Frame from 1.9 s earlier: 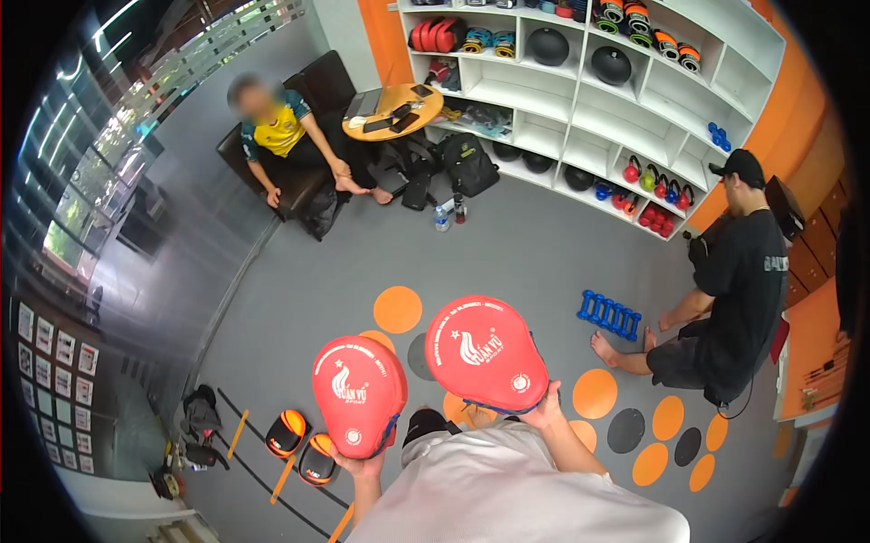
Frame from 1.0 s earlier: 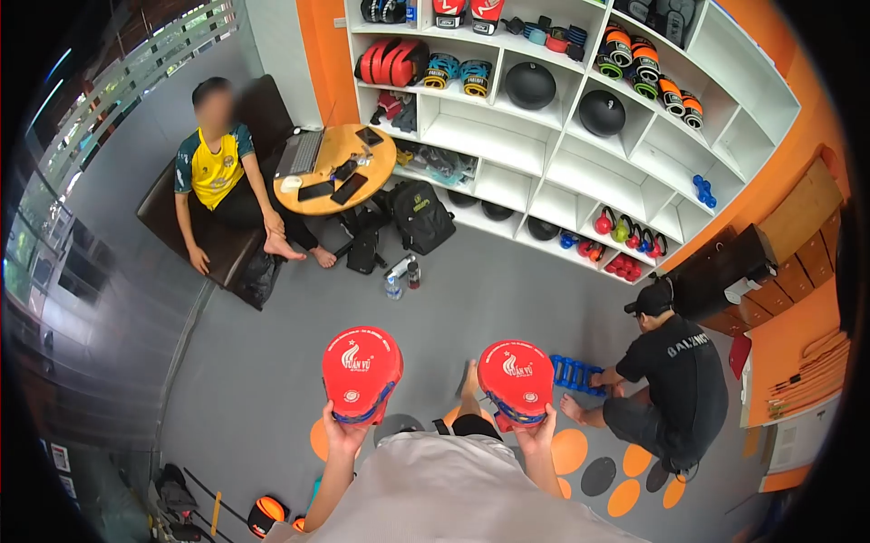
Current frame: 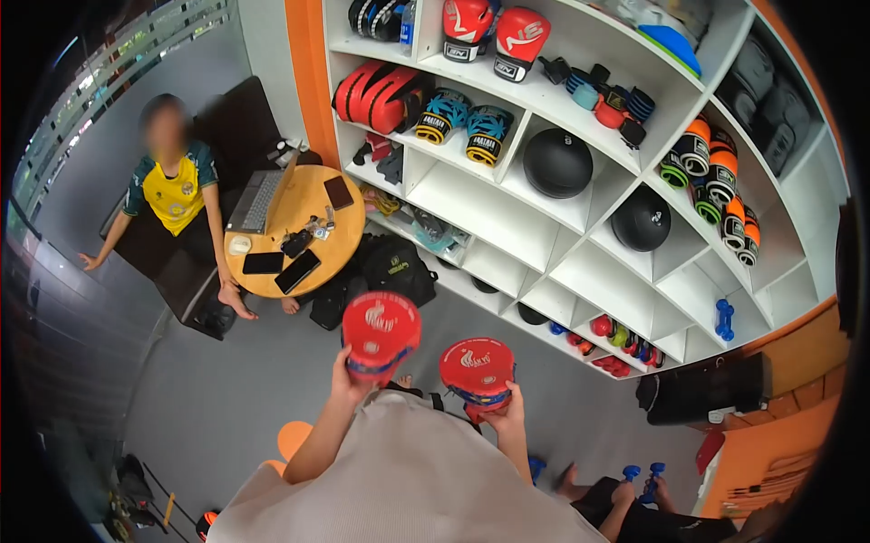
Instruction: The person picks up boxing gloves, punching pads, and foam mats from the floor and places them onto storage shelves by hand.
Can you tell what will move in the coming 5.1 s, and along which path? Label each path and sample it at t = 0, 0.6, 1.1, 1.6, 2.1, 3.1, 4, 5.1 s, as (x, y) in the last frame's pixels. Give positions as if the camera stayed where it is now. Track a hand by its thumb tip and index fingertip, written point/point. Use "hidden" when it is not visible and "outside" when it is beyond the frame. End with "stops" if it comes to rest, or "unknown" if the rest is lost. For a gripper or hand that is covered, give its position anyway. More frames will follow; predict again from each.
red focus mitt: (381, 333) (440, 209) (456, 118) (449, 94) (441, 93) stops
red focus mitt: (477, 372) (504, 271) (512, 198) (492, 140) (485, 109) (496, 115) stops
left hand: (350, 346)/(369, 339) (416, 225)/(416, 227) (456, 157)/(448, 129) (450, 118)/(450, 100) (442, 117)/(444, 102) (423, 265)/(421, 269) (437, 403)/(437, 403) (512, 528)/(512, 526)
right hand: (507, 383)/(493, 377) (540, 286)/(528, 285) (534, 222)/(533, 209) (493, 172)/(509, 155) (469, 131)/(478, 109) (490, 255)/(490, 253) (497, 304)/(492, 304) (457, 412)/(459, 412)

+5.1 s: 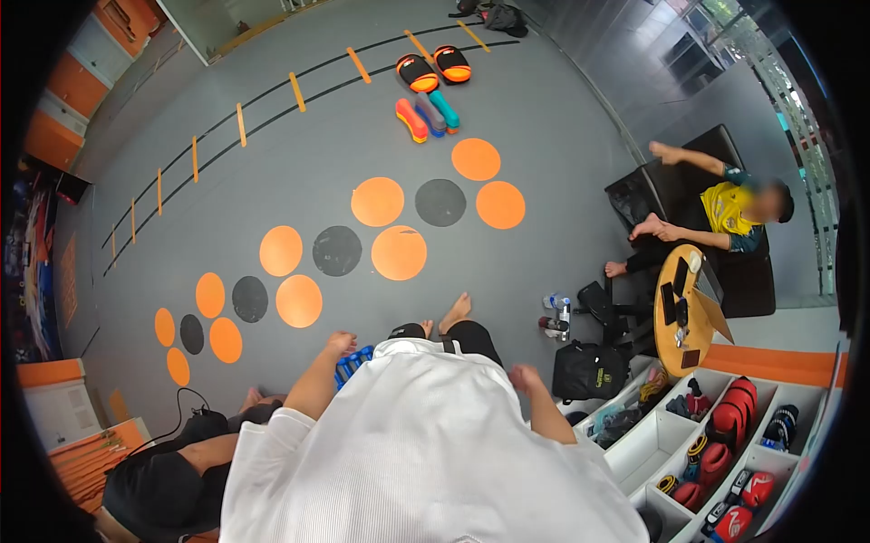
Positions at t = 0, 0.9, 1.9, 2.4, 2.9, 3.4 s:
left hand: (355, 335)/(354, 336) (326, 245)/(326, 247) (323, 47)/(325, 53) (341, 13)/(341, 17) outside (420, 21)/(417, 24)
right hand: (512, 368)/(508, 370) (455, 131)/(450, 135) (419, 105)/(416, 111) (443, 16)/(442, 20) (400, 39)/(401, 40) (381, 63)/(380, 65)

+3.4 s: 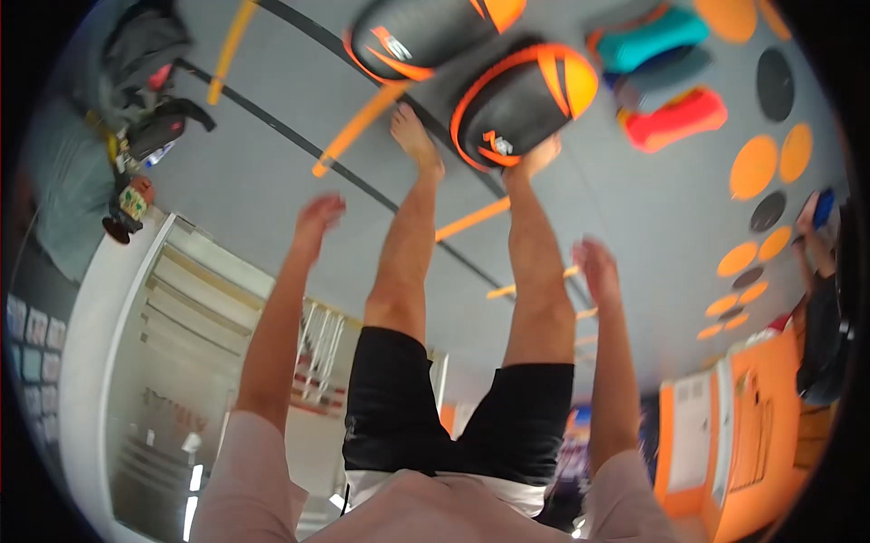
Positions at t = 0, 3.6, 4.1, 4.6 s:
black and orange kick pad: (522, 103) (746, 469) (798, 431) hidden

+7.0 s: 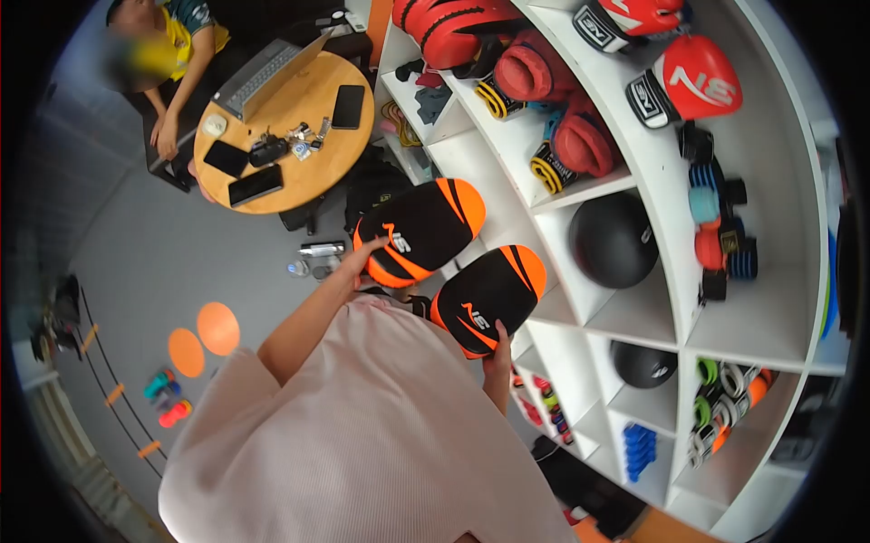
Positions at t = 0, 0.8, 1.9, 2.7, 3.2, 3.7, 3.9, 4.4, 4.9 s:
black and orange kick pad: (419, 231) (462, 155) stops
black and orange kick pad: (489, 299) (507, 234) (497, 217) (505, 220) (510, 220) hidden hidden hidden hidden
left hand: (388, 239)/(382, 245) (458, 152)/(418, 166) (461, 170)/(454, 172) (311, 370)/(315, 372) (303, 410)/(309, 409) (327, 459)/(332, 454) (338, 465)/(343, 459) (298, 472)/(301, 465) (293, 503)/(295, 495)
right hand: (497, 323)/(505, 314) (528, 247)/(525, 244) (522, 219)/(512, 215) (518, 228)/(508, 230) (481, 225)/(471, 233) (314, 301)/(320, 297) (277, 294)/(287, 291) (184, 361)/(190, 356) (164, 391)/(171, 387)

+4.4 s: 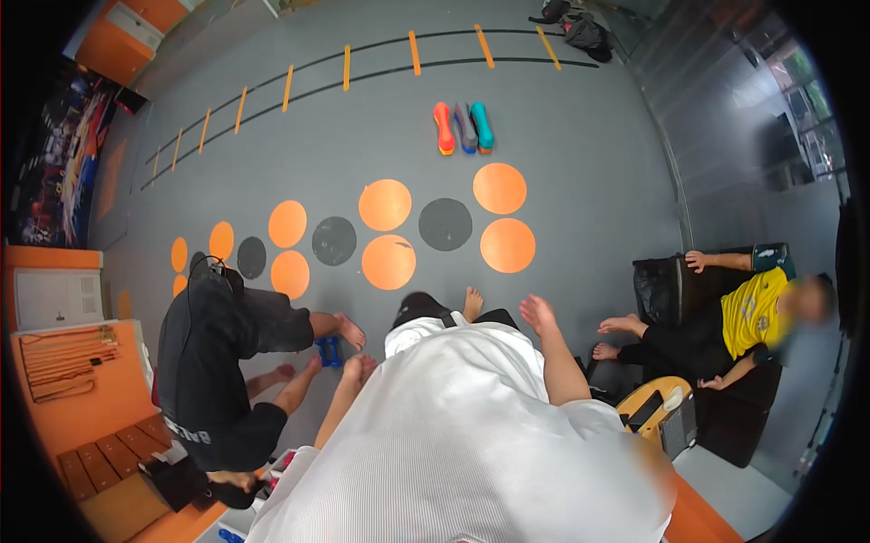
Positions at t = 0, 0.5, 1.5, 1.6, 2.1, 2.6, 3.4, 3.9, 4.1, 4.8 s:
stack of red and yellow foam mats: (443, 128) (443, 128) (443, 128) (443, 128) (443, 128) (437, 130) (428, 134) (432, 131) (431, 120) (445, 46)
left hand: (365, 353)/(371, 355) (321, 296)/(327, 299) (341, 62)/(346, 68) (349, 49)/(352, 56) (411, 41)/(405, 43) (445, 113)/(444, 110) (438, 115)/(433, 114) (439, 107)/(432, 108) (438, 96)/(433, 96) (427, 18)/(440, 30)
right hand: (531, 295)/(529, 295) (511, 234)/(509, 239) (501, 154)/(497, 158) (499, 119)/(496, 122) (439, 95)/(435, 96) (445, 119)/(440, 123) (438, 139)/(435, 138) (442, 132)/(445, 131) (444, 121)/(445, 119) (434, 26)/(451, 36)

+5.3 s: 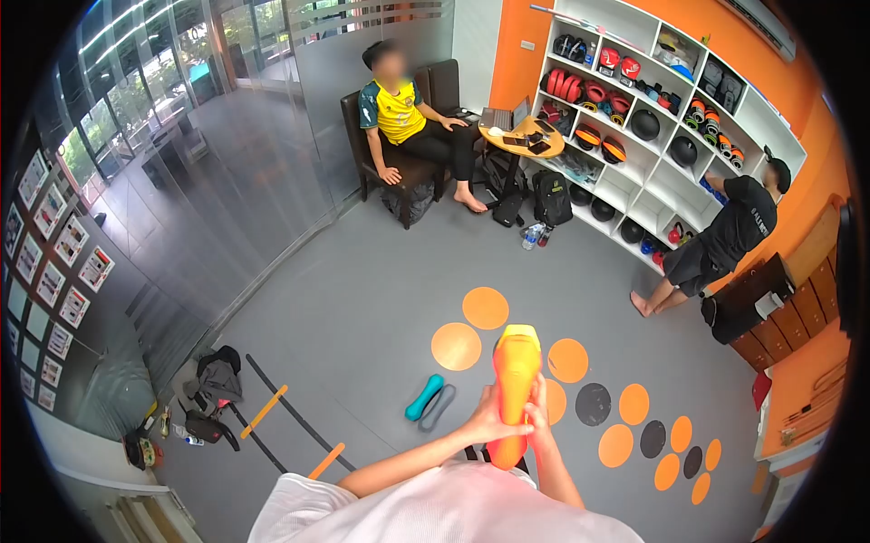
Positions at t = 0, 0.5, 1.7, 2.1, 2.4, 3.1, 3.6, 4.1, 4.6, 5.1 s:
stack of red and yellow foam mats: (514, 394) (614, 380) (629, 239) (638, 224) (642, 198) (654, 173) (659, 175) (674, 186) (667, 183) (652, 185)
left hand: (531, 427)/(527, 386) (629, 410)/(625, 354) (631, 219)/(632, 235) (636, 208)/(638, 222) (638, 185)/(640, 196) (662, 168)/(656, 176) (662, 168)/(656, 177) (665, 177)/(659, 183) (623, 172)/(620, 177) (609, 190)/(609, 195)
right hand: (530, 403)/(536, 372) (627, 404)/(617, 374) (641, 268)/(651, 252) (650, 243)/(654, 233) (657, 217)/(658, 205) (655, 180)/(661, 182) (662, 179)/(664, 183) (675, 190)/(675, 193) (666, 180)/(669, 183) (650, 177)/(657, 181)

